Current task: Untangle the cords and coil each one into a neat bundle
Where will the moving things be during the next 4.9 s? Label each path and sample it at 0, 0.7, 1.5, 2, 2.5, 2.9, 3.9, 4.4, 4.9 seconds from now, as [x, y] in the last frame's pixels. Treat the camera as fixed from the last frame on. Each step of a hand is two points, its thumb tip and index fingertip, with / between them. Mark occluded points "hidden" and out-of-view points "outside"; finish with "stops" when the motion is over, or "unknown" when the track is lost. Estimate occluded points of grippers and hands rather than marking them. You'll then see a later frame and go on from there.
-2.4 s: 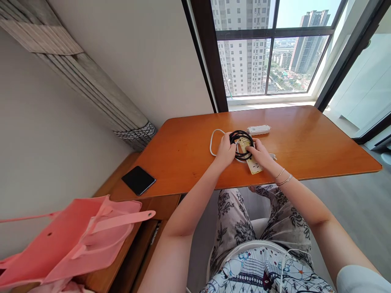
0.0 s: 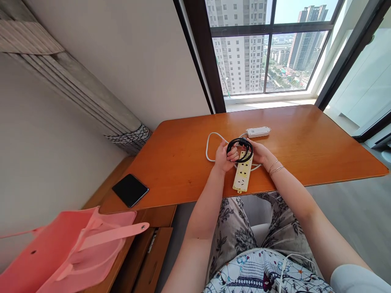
yellow power strip with black cord: [243, 169] [243, 169] [237, 177] [243, 179] [243, 178] [244, 178] [246, 172] [247, 175] [252, 172]
left hand: [227, 137]/[234, 146] [229, 140]/[231, 146] [230, 137]/[231, 146] [234, 138]/[231, 146] [228, 138]/[228, 146] [234, 137]/[233, 144] [236, 140]/[239, 143] [234, 145]/[238, 144] [235, 141]/[235, 144]
right hand: [244, 137]/[243, 143] [250, 136]/[252, 132] [240, 146]/[235, 139] [238, 145]/[237, 141] [243, 142]/[238, 141] [240, 144]/[242, 142] [245, 141]/[247, 137] [246, 143]/[247, 135] [242, 142]/[244, 143]

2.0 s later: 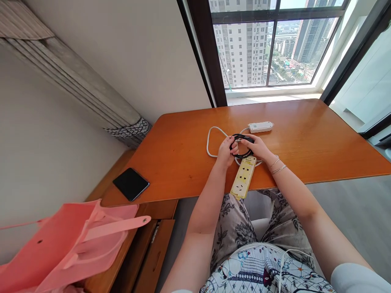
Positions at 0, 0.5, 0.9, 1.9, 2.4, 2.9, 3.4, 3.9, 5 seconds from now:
yellow power strip with black cord: [244, 175] [244, 175] [245, 174] [248, 168] [248, 171] [253, 168] [253, 168] [253, 168] [254, 152]
left hand: [235, 133]/[233, 141] [229, 133]/[229, 141] [235, 132]/[234, 140] [237, 135]/[240, 139] [235, 140]/[240, 139] [236, 136]/[236, 140] [238, 137]/[240, 138] [238, 138]/[241, 141] [228, 134]/[231, 136]
right hand: [239, 141]/[239, 136] [244, 138]/[240, 137] [242, 140]/[243, 138] [247, 136]/[249, 133] [248, 139]/[249, 131] [244, 137]/[246, 138] [246, 135]/[249, 137] [247, 134]/[250, 135] [247, 138]/[248, 132]

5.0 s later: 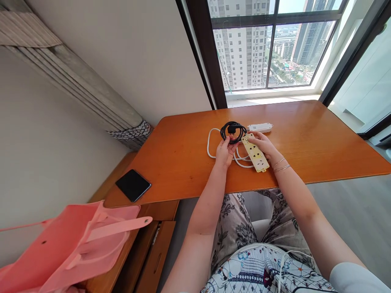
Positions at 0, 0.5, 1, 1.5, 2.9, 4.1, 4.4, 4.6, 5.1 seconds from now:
yellow power strip with black cord: [254, 152] [263, 142] [304, 138] hidden [307, 121] [307, 117] stops
left hand: [228, 135]/[231, 137] [227, 136]/[231, 136] [239, 140]/[238, 141] [242, 143]/[241, 143] [245, 147]/[245, 146] [256, 162]/[253, 159] [257, 165]/[255, 160] [255, 159]/[255, 158] [201, 130]/[204, 139]
right hand: [247, 139]/[247, 133] [259, 127]/[259, 122] [299, 125]/[300, 126] unknown

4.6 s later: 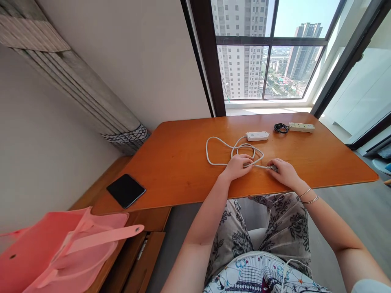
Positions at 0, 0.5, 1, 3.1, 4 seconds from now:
white power strip with white cord: [257, 136] [255, 139] [253, 141] stops
left hand: [253, 166]/[253, 165] [202, 137]/[204, 145] [186, 134]/[190, 141] [254, 175]/[257, 174] [236, 174]/[247, 172]
right hand: [268, 170]/[267, 167] [294, 178]/[293, 178] [365, 169]/[361, 169] unknown

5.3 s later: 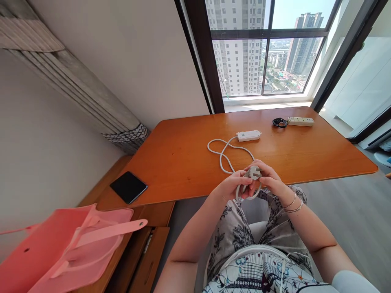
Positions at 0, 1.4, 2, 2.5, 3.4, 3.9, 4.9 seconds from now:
left hand: [253, 180]/[250, 188] [155, 143]/[172, 150] [222, 168]/[227, 178] [248, 168]/[257, 161] [230, 162]/[234, 169] [232, 166]/[236, 167] [236, 165]/[237, 175]
right hand: [256, 178]/[245, 174] [261, 146]/[264, 145] [258, 150]/[263, 156] [260, 151]/[255, 154] [252, 167]/[250, 157] [244, 163]/[240, 161] [250, 164]/[244, 157]

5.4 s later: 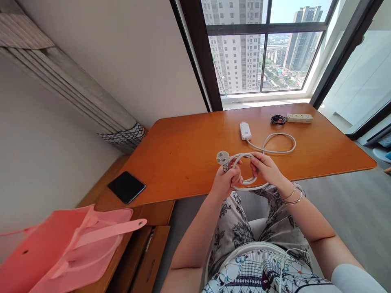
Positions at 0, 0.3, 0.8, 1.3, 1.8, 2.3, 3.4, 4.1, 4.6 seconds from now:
left hand: [242, 169]/[241, 165] [242, 167]/[240, 167] [193, 151]/[200, 159] [253, 188]/[255, 181] [254, 179]/[253, 170] [249, 174]/[251, 171] [232, 175]/[231, 175] [242, 165]/[241, 169] [242, 166]/[241, 167]
right hand: [247, 157]/[244, 161] [247, 157]/[242, 160] [257, 179]/[260, 177] [253, 150]/[261, 158] [249, 160]/[242, 156] [245, 165]/[240, 162] [252, 150]/[251, 165] [270, 154]/[254, 160] [248, 163]/[250, 152]

